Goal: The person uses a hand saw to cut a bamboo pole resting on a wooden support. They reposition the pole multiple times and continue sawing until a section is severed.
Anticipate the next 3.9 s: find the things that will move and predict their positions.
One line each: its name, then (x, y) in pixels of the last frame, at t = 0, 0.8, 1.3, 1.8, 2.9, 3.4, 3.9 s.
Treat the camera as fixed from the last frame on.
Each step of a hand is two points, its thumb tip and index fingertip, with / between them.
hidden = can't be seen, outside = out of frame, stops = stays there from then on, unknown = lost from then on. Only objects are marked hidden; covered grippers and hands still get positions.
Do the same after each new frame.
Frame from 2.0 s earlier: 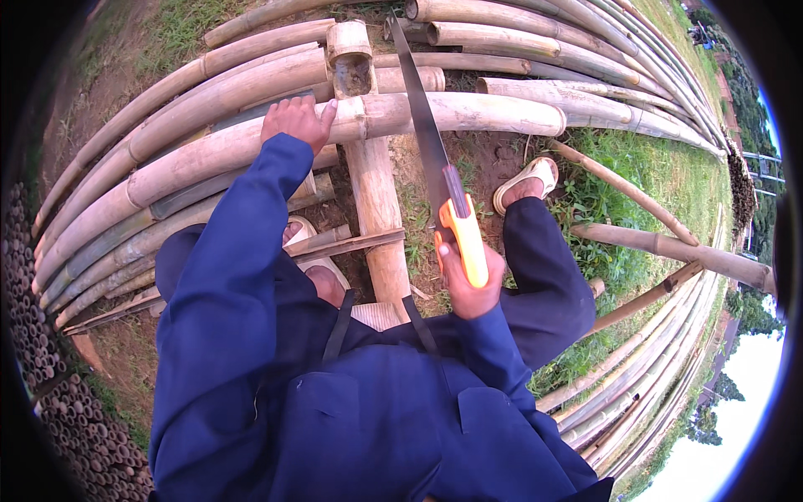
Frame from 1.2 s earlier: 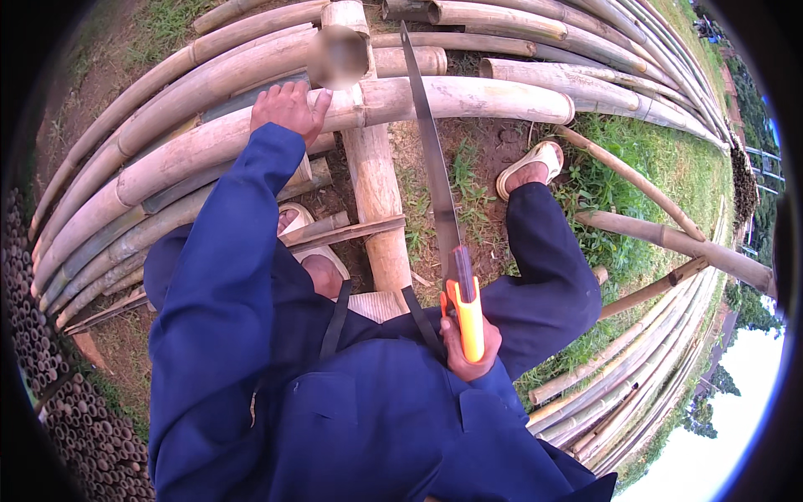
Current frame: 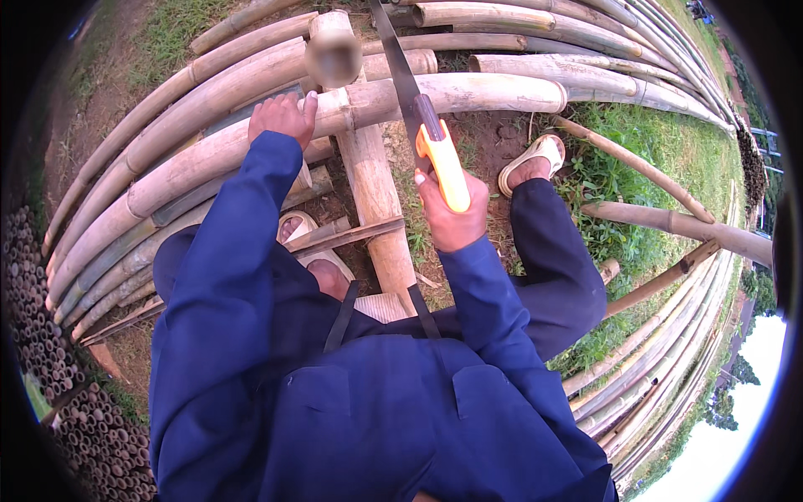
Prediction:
hand saw with orange-yellow handle: (418, 107) (434, 198) (423, 190) (414, 108) (413, 98) (414, 94) (413, 104)
right hand: (419, 179)/(423, 182) (439, 281)/(444, 268) (428, 291)/(432, 272) (426, 206)/(430, 208) (421, 196)/(424, 189) (419, 183)/(423, 189) (419, 205)/(423, 199)

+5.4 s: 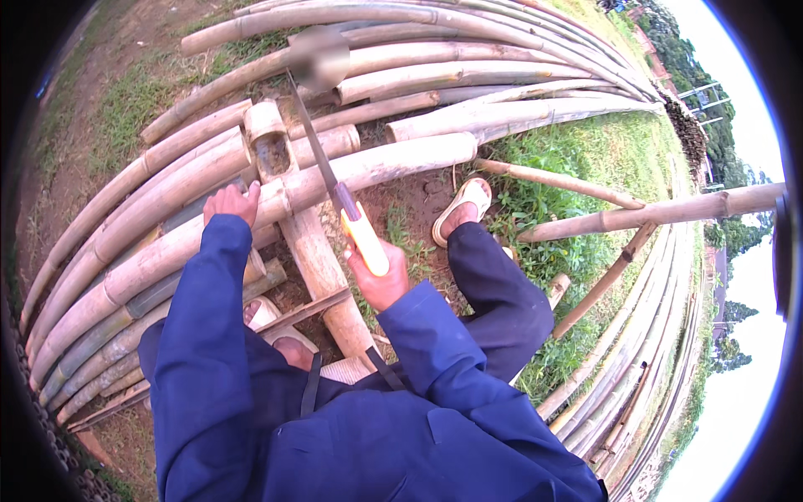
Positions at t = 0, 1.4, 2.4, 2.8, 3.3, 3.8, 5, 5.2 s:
hand saw with orange-yellow handle: (336, 186) (346, 188) (354, 207) (384, 292) (386, 297) (383, 291) (359, 229) (351, 205)
left hand: (258, 181)/(238, 197) (261, 179)/(241, 185) (264, 172)/(242, 182) (256, 179)/(236, 189) stops
right hand: (348, 253)/(351, 244) (360, 269)/(365, 270) (369, 281)/(372, 278) (401, 364)/(400, 338) (406, 369)/(406, 347) (405, 361)/(404, 341) (379, 304)/(380, 294) (368, 286)/(372, 280)

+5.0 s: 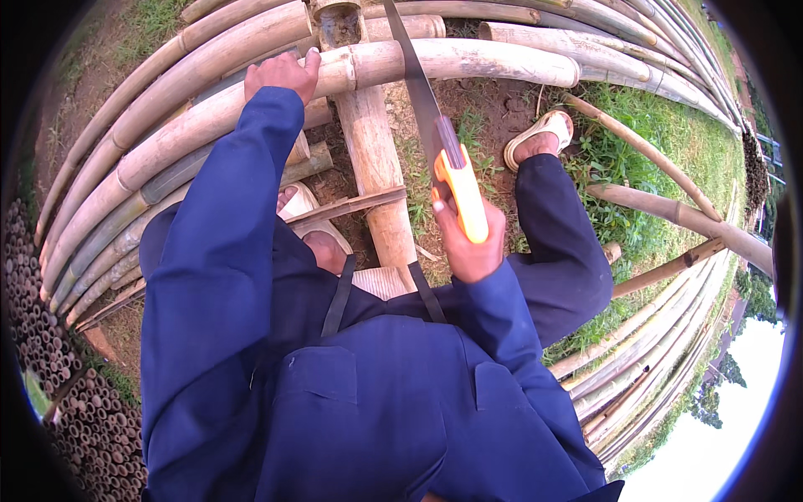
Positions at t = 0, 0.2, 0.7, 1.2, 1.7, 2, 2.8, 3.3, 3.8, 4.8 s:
hand saw with orange-yellow handle: (434, 122) (431, 91) (429, 102) (415, 65) (430, 120) (431, 109) (440, 165) (436, 152) (433, 125) (416, 73)
left hand: (315, 50)/(289, 64) (314, 48)/(287, 61) (312, 49)/(288, 62) (309, 47)/(288, 58) (324, 54)/(303, 59) (323, 54)/(304, 58) (317, 54)/(298, 56) (322, 51)/(300, 51) (321, 56)/(299, 57) (286, 41)/(271, 40)
right hand: (439, 216)/(442, 203) (432, 191)/(438, 185) (426, 197)/(434, 191) (408, 140)/(417, 140) (430, 209)/(438, 204) (436, 202)/(440, 193) (439, 247)/(444, 230) (437, 234)/(443, 225) (435, 220)/(440, 214) (415, 141)/(421, 144)

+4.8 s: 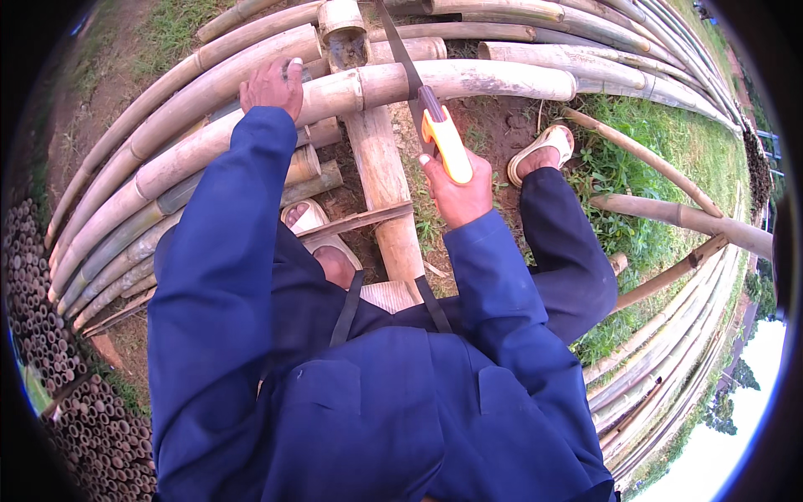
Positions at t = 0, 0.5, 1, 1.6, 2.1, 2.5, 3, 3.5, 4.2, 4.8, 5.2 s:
hand saw with orange-yellow handle: (420, 90) (429, 97) (425, 86) (431, 140) (426, 107) (427, 97) (437, 197) (425, 89) (436, 157) (451, 205) (452, 208)
left hand: (300, 60)/(286, 60) (312, 78)/(290, 79) (312, 78)/(290, 80) (308, 80)/(285, 83) (310, 78)/(287, 80) (313, 77)/(290, 81) (312, 74)/(288, 77) (311, 75)/(287, 79) (306, 75)/(282, 80) stops
right hand: (420, 155)/(427, 158) (431, 179)/(433, 178) (426, 163)/(432, 171) (429, 226)/(433, 221) (431, 190)/(435, 193) (431, 186)/(436, 194) (440, 284)/(443, 275) (424, 166)/(431, 176) (438, 234)/(441, 229) (445, 275)/(448, 268) (451, 287)/(457, 279)

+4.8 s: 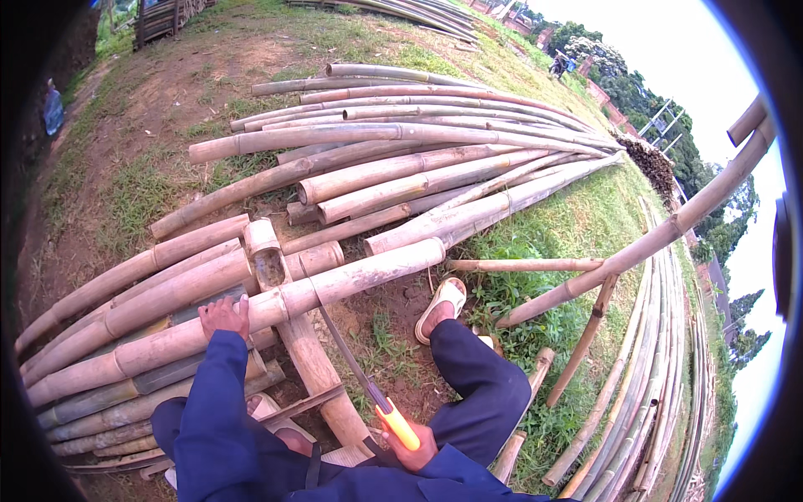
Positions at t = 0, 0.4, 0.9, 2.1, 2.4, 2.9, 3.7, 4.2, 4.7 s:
hand saw with orange-yellow handle: (365, 380) (364, 382) (348, 357) (332, 326) (356, 376) (356, 372) (353, 365) (328, 317) (327, 319)
right hand: (377, 431)/(378, 425) (384, 437)/(388, 431) (365, 410)/(367, 403) (353, 386)/(357, 387) (380, 431)/(379, 419) (379, 426)/(381, 421) (380, 423)/(378, 416) (343, 373)/(349, 375) (342, 371)/(345, 369)

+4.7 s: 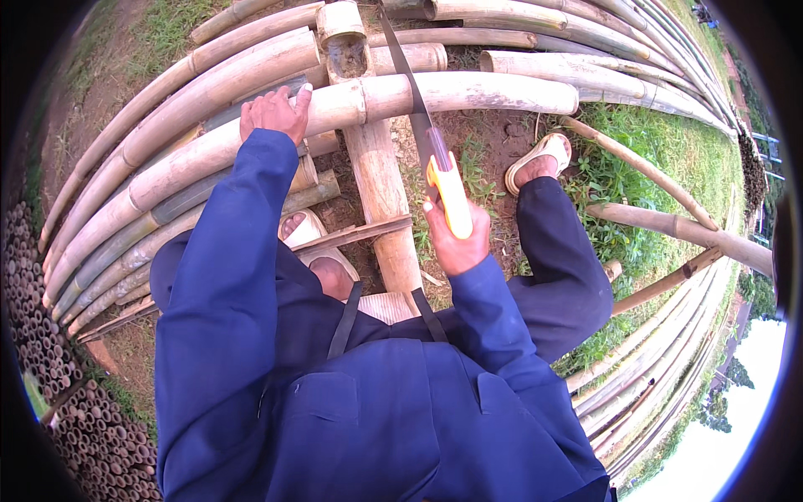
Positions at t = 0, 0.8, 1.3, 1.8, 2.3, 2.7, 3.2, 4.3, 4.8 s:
hand saw with orange-yellow handle: (425, 129) (430, 104) (433, 99) (432, 117) (432, 128) (436, 189) (441, 197) (433, 104) (433, 125)
left hand: (311, 82)/(285, 85) (315, 88)/(290, 92) (317, 96)/(292, 102) (315, 97)/(290, 101) (311, 99)/(288, 101) (304, 102)/(281, 104) (310, 96)/(280, 103) (314, 90)/(286, 94) (314, 90)/(285, 93)
right hand: (427, 204)/(430, 202) (430, 174)/(434, 181) (433, 162)/(436, 162) (437, 191)/(438, 192) (433, 203)/(437, 210) (441, 267)/(443, 252) (447, 276)/(451, 262) (430, 166)/(434, 176) (430, 197)/(434, 199)

